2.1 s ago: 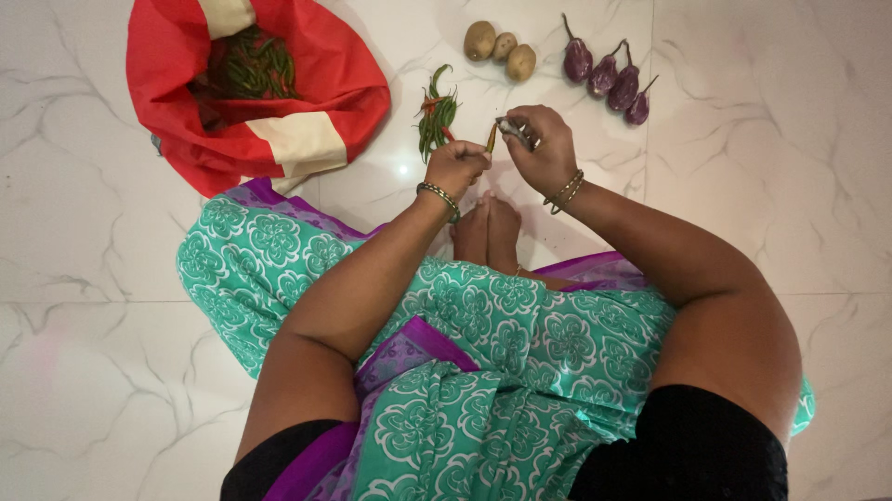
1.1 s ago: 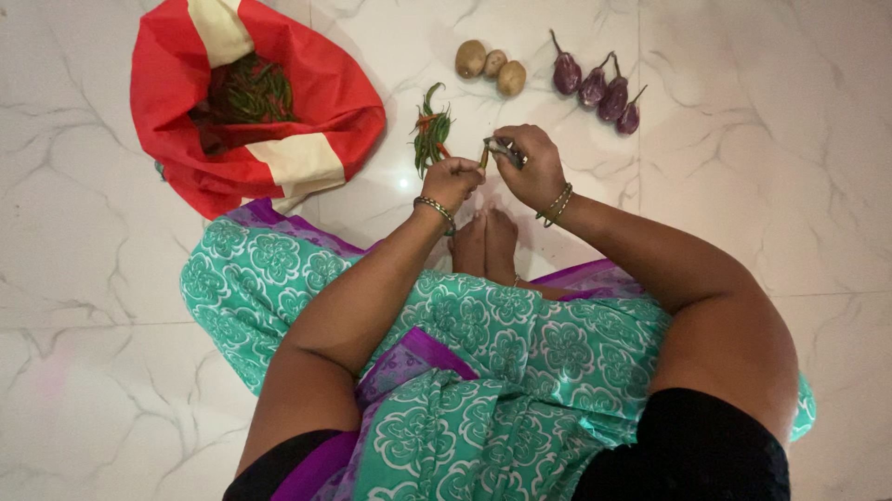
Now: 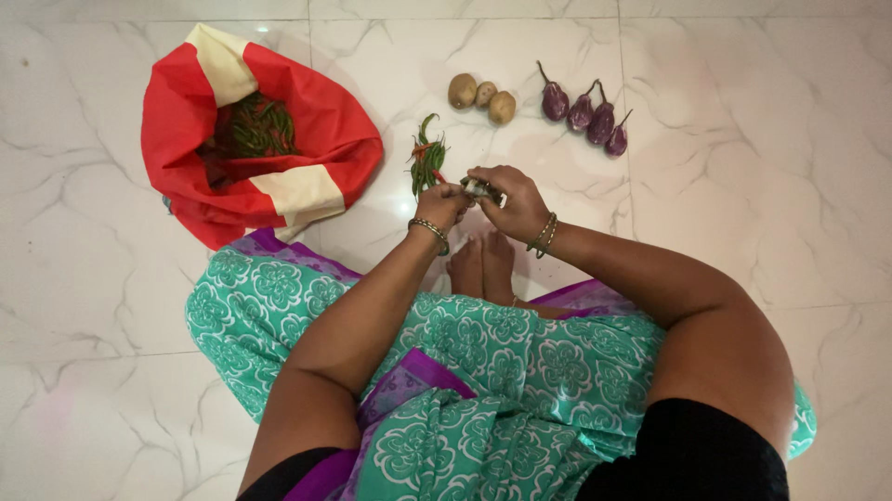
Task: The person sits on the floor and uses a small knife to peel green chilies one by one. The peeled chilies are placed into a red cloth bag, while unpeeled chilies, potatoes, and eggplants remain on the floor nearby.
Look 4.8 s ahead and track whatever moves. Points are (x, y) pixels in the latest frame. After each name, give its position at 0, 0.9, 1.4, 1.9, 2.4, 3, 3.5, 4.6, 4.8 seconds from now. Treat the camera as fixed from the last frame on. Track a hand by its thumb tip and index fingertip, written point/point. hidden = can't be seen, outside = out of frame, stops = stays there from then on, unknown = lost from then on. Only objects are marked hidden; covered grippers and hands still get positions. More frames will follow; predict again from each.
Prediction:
checked cloth: (481, 188) (496, 162) (489, 173) (472, 188) (473, 186) (481, 173) (473, 184) stops
orange-green chili: (470, 190) (473, 179) (476, 183) (459, 176) (461, 174) (469, 185) (461, 172) (463, 171) (466, 190)
right hand: (482, 199)/(471, 173) (494, 167)/(492, 144) (490, 179)/(485, 156) (475, 192)/(463, 170) (476, 193)/(465, 172) (483, 182)/(475, 157) (474, 191)/(466, 169) stops

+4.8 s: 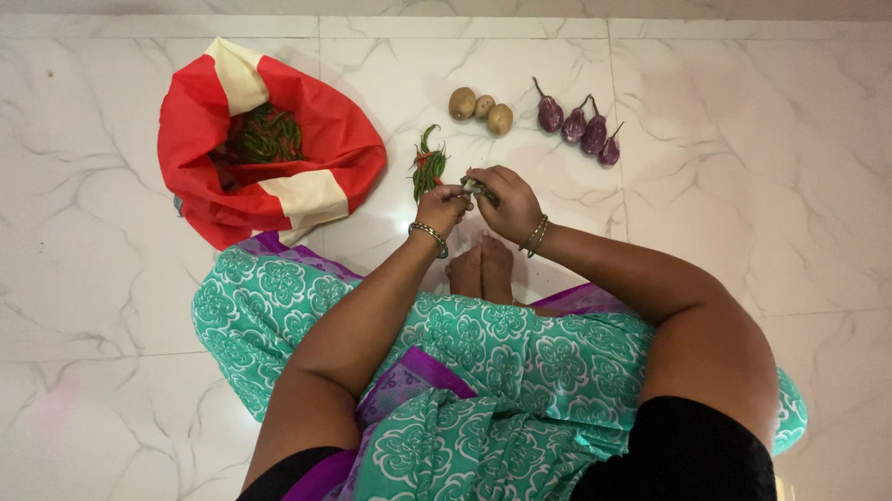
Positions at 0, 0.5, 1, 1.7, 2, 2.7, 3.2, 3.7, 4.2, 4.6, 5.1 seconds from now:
orange-green chili: (468, 199) (466, 179) (471, 194) (465, 179) (472, 194) (466, 191) (473, 195) (469, 182) (475, 197) (465, 182) (470, 196)

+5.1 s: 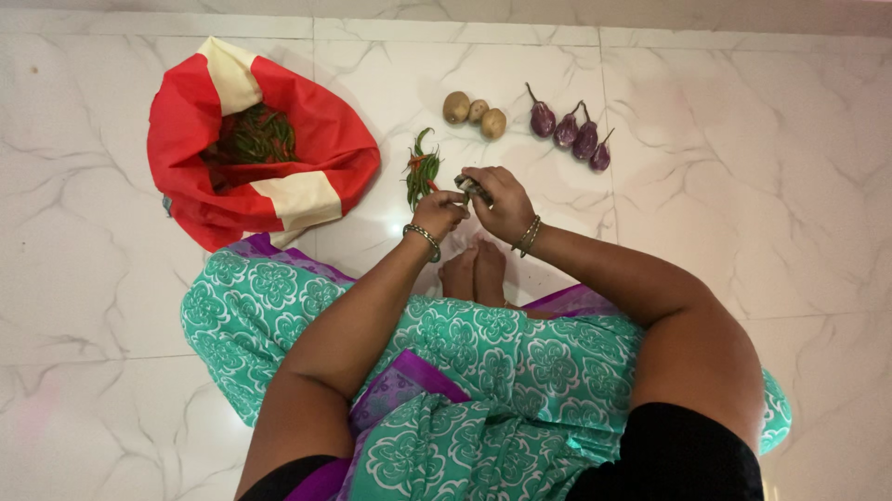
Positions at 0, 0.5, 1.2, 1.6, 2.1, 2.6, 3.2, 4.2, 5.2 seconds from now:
right hand: (475, 195)/(466, 171) (478, 201)/(466, 179) (484, 202)/(478, 190) (482, 194)/(477, 185) (472, 200)/(464, 181) (472, 204)/(470, 187) (476, 199)/(474, 179) (474, 204)/(467, 186) (472, 204)/(466, 186)

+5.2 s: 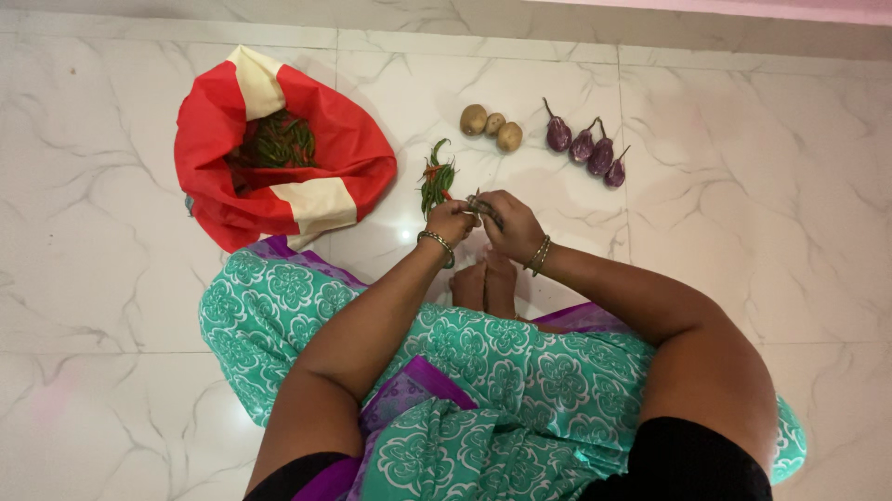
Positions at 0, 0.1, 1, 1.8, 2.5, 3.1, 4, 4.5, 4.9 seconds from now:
checked cloth: (484, 209) (484, 215) (483, 199) (474, 205) (503, 164) hidden hidden hidden hidden
orange-green chili: (475, 199) (474, 202) (476, 207) (469, 194) hidden hidden (386, 178) stops
left hand: (477, 219)/(477, 213) (476, 217)/(475, 210) (477, 220)/(476, 211) (471, 214)/(471, 207) (435, 189)/(432, 186) (409, 183)/(406, 177) (271, 147)/(260, 139) (268, 145)/(264, 138) (260, 142)/(254, 143)
right hand: (485, 218)/(479, 199) (483, 221)/(476, 204) (485, 207)/(482, 188) (474, 211)/(469, 195) (511, 174)/(502, 149) (515, 208)/(500, 198) (524, 198)/(513, 191) (526, 197)/(513, 188) (523, 194)/(508, 185)

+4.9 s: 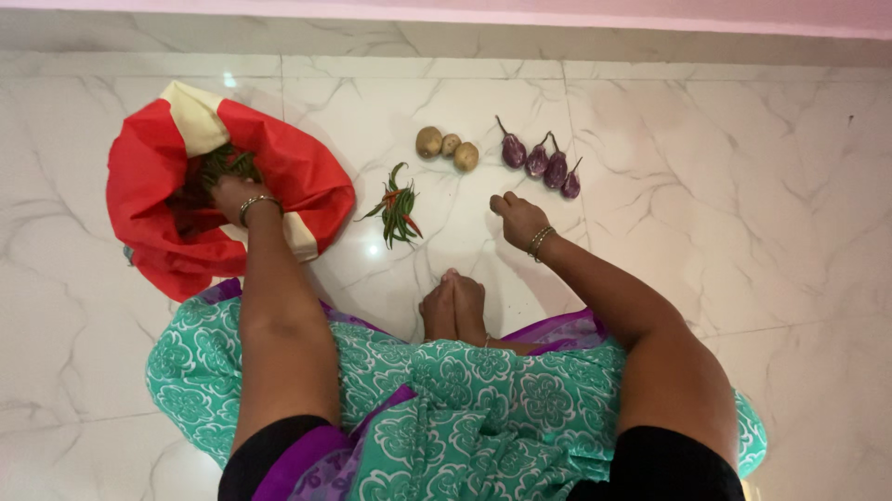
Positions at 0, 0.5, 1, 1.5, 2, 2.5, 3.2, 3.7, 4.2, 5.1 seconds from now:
checked cloth: hidden hidden (541, 109) (535, 141) (533, 135) (527, 150) (522, 156) (527, 151) (528, 155) (534, 155)
red chili: hidden hidden (415, 117) (487, 137) (507, 147) (501, 143) (496, 139) (500, 146) (499, 154) (504, 156)
left hand: (249, 183)/(243, 185) (250, 147)/(249, 141) (421, 125)/(415, 100) (489, 155)/(488, 130) (507, 159)/(508, 141) (496, 147)/(501, 133) (490, 154)/(497, 143) (497, 154)/(501, 143) (496, 164)/(501, 148) (500, 169)/(505, 153)
right hand: (509, 215)/(495, 207) (505, 203)/(491, 194) (536, 118)/(547, 89) (530, 151)/(541, 121) (524, 143)/(538, 114) (517, 157)/(527, 130) (519, 164)/(517, 138) (523, 156)/(524, 131) (522, 160)/(525, 137) (527, 161)/(531, 137)

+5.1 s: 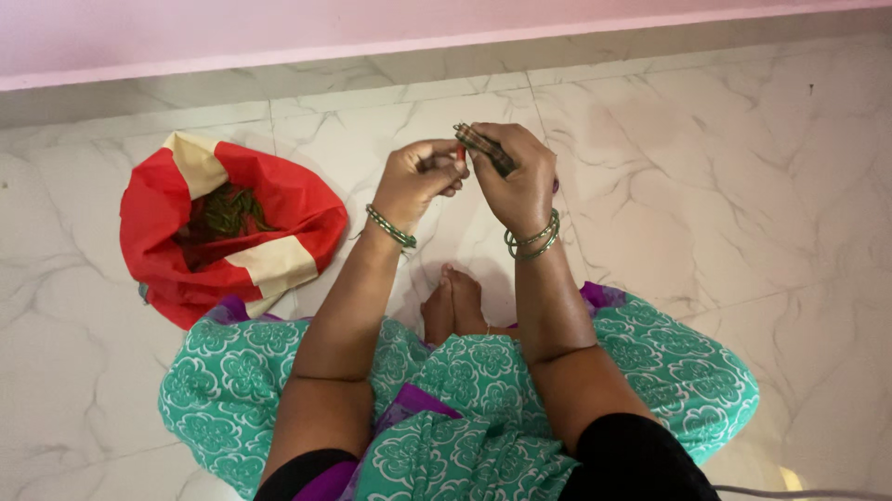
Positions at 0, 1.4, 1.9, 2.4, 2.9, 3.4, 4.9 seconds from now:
red chili: (461, 152) (453, 148) (453, 153) (448, 139) (449, 141) (451, 143) (462, 152)
left hand: (458, 165)/(463, 149) (456, 163)/(456, 145) (455, 166)/(455, 133) (449, 161)/(447, 131) (452, 158)/(449, 131) (454, 160)/(452, 130) (457, 162)/(465, 137)

